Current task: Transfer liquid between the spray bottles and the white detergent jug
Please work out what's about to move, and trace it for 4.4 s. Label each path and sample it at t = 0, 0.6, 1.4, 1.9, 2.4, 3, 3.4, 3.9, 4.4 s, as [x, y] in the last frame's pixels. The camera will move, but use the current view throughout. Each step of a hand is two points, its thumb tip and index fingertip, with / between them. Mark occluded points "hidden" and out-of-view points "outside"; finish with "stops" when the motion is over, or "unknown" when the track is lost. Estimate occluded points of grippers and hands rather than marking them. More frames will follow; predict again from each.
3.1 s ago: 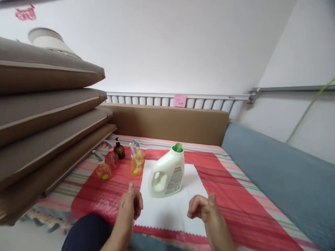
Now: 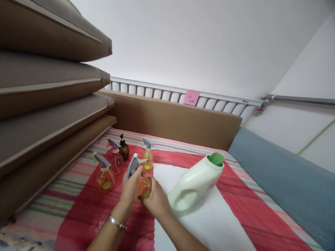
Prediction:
white detergent jug with green spout: [195, 184] [195, 184] [195, 184] [194, 184] [202, 190] [251, 221] [243, 232] [233, 221] [233, 218]
ribbed yellow spray bottle body: [144, 187] [156, 199] [153, 191] [150, 178] [165, 183] [175, 196] [172, 196] [170, 197] [169, 198]
grey trigger spray head: [133, 166] [118, 165] [146, 179] [129, 165] [149, 170] [167, 180] stops
left hand: [142, 166]/[141, 168] [128, 167]/[126, 167] [155, 187]/[154, 179] [140, 171]/[134, 174] [160, 175]/[158, 172] [177, 186]/[174, 181] [176, 188]/[173, 181] [175, 188]/[173, 184] [175, 189]/[173, 184]
right hand: [141, 198]/[147, 181] [152, 202]/[160, 182] unknown

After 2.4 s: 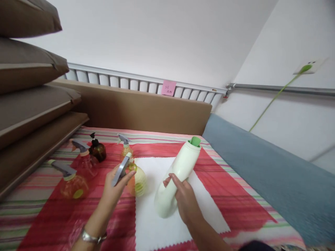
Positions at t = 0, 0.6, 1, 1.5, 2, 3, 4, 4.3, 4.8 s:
white detergent jug with green spout: [178, 177] [217, 196] [209, 207] [201, 199] [200, 197] [202, 194] stops
ribbed yellow spray bottle body: [136, 181] [149, 190] [148, 191] stops
grey trigger spray head: [121, 169] [144, 175] [144, 175] [144, 175] [145, 176] [146, 176] stops
left hand: [135, 172]/[132, 169] [154, 179]/[151, 174] [153, 181]/[151, 174] [152, 181]/[151, 177] [152, 182]/[151, 177] [154, 182]/[152, 178] stops
right hand: [173, 174]/[169, 179] [218, 189]/[235, 205] [222, 211]/[219, 208] [208, 197]/[206, 190] [201, 191]/[201, 185] [201, 185]/[207, 181] [200, 183]/[206, 178] stops

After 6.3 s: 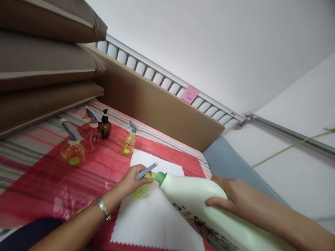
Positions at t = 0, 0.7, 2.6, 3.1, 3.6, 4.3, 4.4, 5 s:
white detergent jug with green spout: [203, 209] [204, 209] [204, 210] [202, 211] [201, 212] [194, 184] [191, 182] [177, 172]

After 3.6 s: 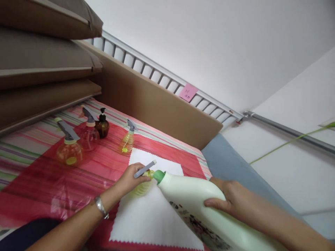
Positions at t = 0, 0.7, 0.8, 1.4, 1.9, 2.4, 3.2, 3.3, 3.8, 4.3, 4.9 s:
white detergent jug with green spout: [199, 209] [192, 182] [189, 180] [175, 170] stops
ribbed yellow spray bottle body: [142, 184] [141, 182] [140, 182] [141, 182] [140, 182] [139, 177] [137, 179] [137, 179] [135, 177] [138, 192] [139, 202]
grey trigger spray head: [144, 169] [142, 166] [142, 165] [141, 166] [142, 165] [139, 162] [106, 134] [111, 137] [132, 152] [131, 150] [138, 149]
left hand: [152, 178]/[150, 173] [149, 175]/[148, 170] [149, 175]/[148, 169] [149, 174]/[147, 168] [149, 175]/[147, 169] [146, 169]/[144, 165] [118, 136]/[122, 137] [124, 141]/[127, 141] [143, 158]/[145, 157] [140, 156]/[142, 165] [141, 157]/[141, 168]
right hand: [205, 200]/[207, 193] [207, 186]/[210, 195] unknown

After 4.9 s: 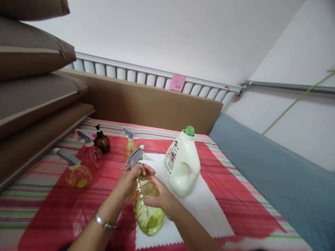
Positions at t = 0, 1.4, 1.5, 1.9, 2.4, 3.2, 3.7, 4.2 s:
ribbed yellow spray bottle body: [148, 208] [137, 184] [138, 184] [136, 182] [137, 186] [141, 187] stops
grey trigger spray head: [135, 157] [114, 149] [113, 149] [111, 149] [114, 149] [119, 152] stops
left hand: [140, 164]/[144, 174] [120, 153]/[126, 160] [119, 153]/[126, 160] [120, 153]/[125, 159] [120, 154]/[127, 161] [127, 156]/[132, 163] [132, 159]/[137, 165] [130, 156]/[134, 162]
right hand: [143, 203]/[140, 174] [150, 183]/[140, 181] [147, 188]/[139, 183] [148, 188]/[142, 180] [151, 182]/[137, 187] [155, 179]/[134, 193] [153, 181]/[139, 189] [153, 185]/[136, 198]

